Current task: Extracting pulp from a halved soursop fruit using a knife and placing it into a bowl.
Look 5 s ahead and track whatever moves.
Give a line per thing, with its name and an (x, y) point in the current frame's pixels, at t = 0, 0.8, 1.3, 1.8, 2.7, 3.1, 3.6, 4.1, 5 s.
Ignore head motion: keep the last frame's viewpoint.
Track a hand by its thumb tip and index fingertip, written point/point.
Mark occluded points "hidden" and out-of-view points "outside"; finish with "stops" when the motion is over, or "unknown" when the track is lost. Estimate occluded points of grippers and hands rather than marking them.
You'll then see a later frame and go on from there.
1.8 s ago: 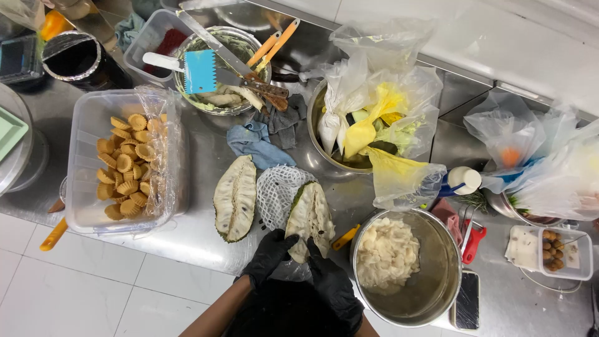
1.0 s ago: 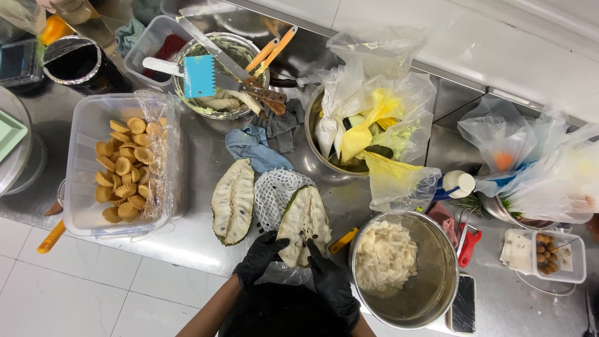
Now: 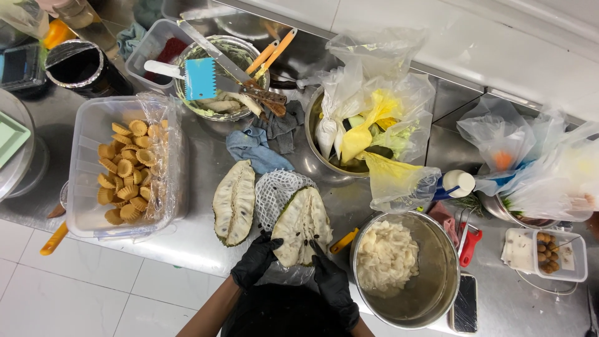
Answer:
wide soursop half: (302, 226) (302, 227) (301, 227) (300, 225) (298, 227) (294, 235) (294, 230) (302, 225) (304, 223)
small red-handled knife: (311, 242) (304, 248) (320, 246) (317, 253) (317, 253) (317, 253) hidden hidden (293, 250)
right hand: (314, 264)/(313, 249) (308, 266)/(308, 248) (318, 253)/(325, 239) (303, 247)/(312, 225) (318, 243)/(313, 230) (294, 207)/(289, 193) (301, 199)/(303, 181) (334, 239)/(335, 225) (307, 282)/(304, 250)

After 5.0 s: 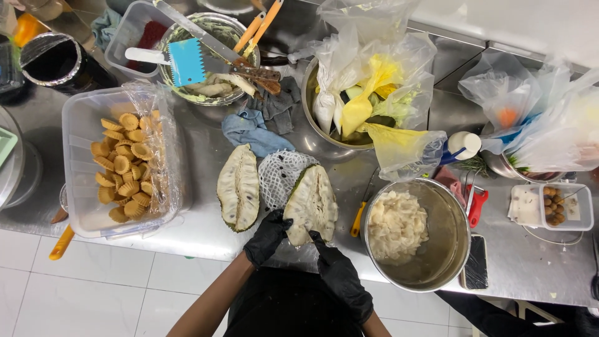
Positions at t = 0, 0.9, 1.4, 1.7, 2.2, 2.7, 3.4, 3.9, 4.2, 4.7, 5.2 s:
small red-handled knife: (310, 232) (320, 224) (321, 223) (322, 222) (322, 225) (319, 224) (336, 214) (321, 216) (316, 220) (330, 210) (332, 208)
right hand: (321, 262)/(315, 231) (315, 257)/(322, 222) (347, 248)/(343, 215) (331, 253)/(323, 220) (314, 261)/(320, 224) (323, 257)/(318, 223) (335, 248)/(337, 217) (317, 256)/(321, 218) (322, 256)/(317, 224) (336, 247)/(330, 217) (338, 244)/(332, 211)

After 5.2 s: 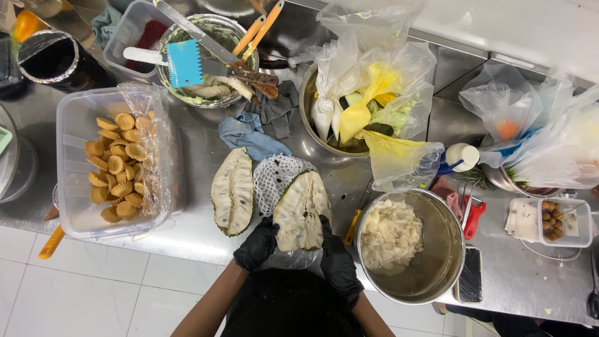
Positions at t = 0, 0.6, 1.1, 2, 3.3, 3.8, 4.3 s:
small red-handled knife: (319, 217) (318, 220) (317, 220) (304, 236) (305, 229) (304, 228) (312, 223)
left hand: (279, 225)/(281, 223) (275, 225)/(280, 223) (276, 225)/(281, 219) (279, 228)/(282, 226) (284, 243)/(278, 220) (281, 245)/(275, 221) (281, 234)/(284, 224)
right hand: (329, 251)/(323, 217) (327, 251)/(322, 222) (325, 250)/(319, 222) (308, 270)/(308, 235) (312, 267)/(311, 231) (313, 264)/(311, 229) (308, 264)/(318, 221)

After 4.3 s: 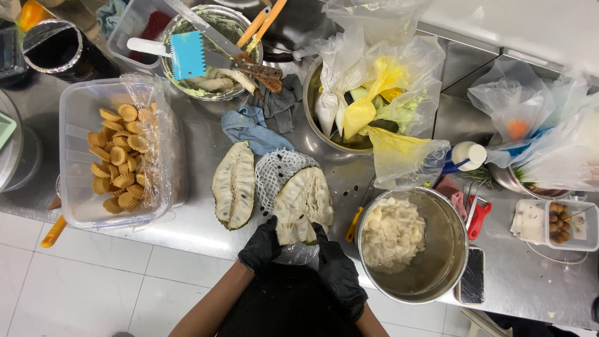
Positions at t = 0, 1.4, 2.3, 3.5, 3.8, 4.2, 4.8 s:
small red-handled knife: (312, 223) (315, 226) (311, 223) (298, 235) (311, 231) stops
left hand: (282, 232)/(286, 222) (285, 242)/(284, 226) (276, 220)/(288, 220) (276, 215)/(285, 216) (296, 238)/(295, 217) (279, 213)/(285, 218) (278, 215)/(284, 214)
right hand: (307, 264)/(318, 222) (321, 258)/(321, 229) (316, 253)/(315, 225) (309, 269)/(305, 237) (312, 264)/(317, 235) stops

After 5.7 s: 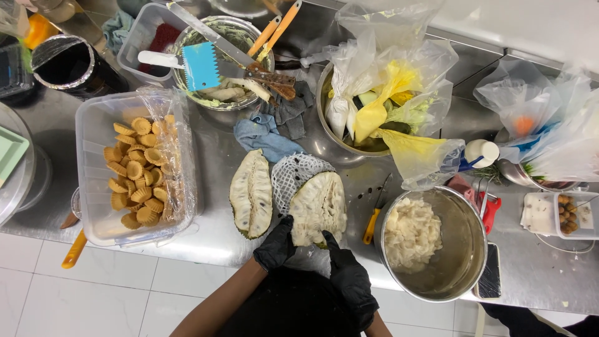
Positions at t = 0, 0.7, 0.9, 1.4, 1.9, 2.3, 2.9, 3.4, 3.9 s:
small red-handled knife: (323, 231) (324, 234) (340, 219) (345, 222) (328, 230) (322, 240) (322, 238) (324, 237) (317, 239)
right hand: (330, 263)/(329, 230) (325, 266)/(329, 235) (347, 253)/(346, 224) (350, 254)/(349, 227) (337, 260)/(334, 232) (317, 273)/(328, 238) (316, 272)/(328, 236) (320, 274)/(327, 235) (320, 272)/(320, 239)

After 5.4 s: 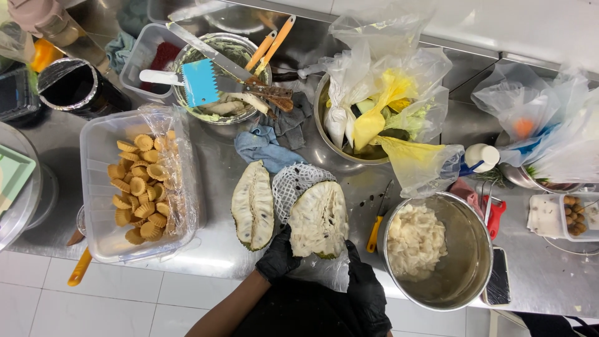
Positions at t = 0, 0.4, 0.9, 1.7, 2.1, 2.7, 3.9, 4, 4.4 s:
small red-handled knife: (345, 241) (346, 236) (339, 235) (314, 253) (324, 247) (325, 251) (329, 274) (334, 266) (318, 270)
left hand: (288, 224)/(299, 224) (289, 223)/(302, 220) (289, 225)/(297, 225) (299, 245)/(301, 232) (307, 246)/(306, 235) (309, 244)/(308, 232) (305, 242)/(306, 237) stops
right hand: (352, 277)/(350, 241) (355, 272)/(350, 241) (344, 266)/(344, 242) (325, 281)/(322, 251) (330, 283)/(329, 247) (331, 285)/(331, 253) (337, 274)/(329, 277) (343, 272)/(336, 271) (334, 289)/(327, 272)

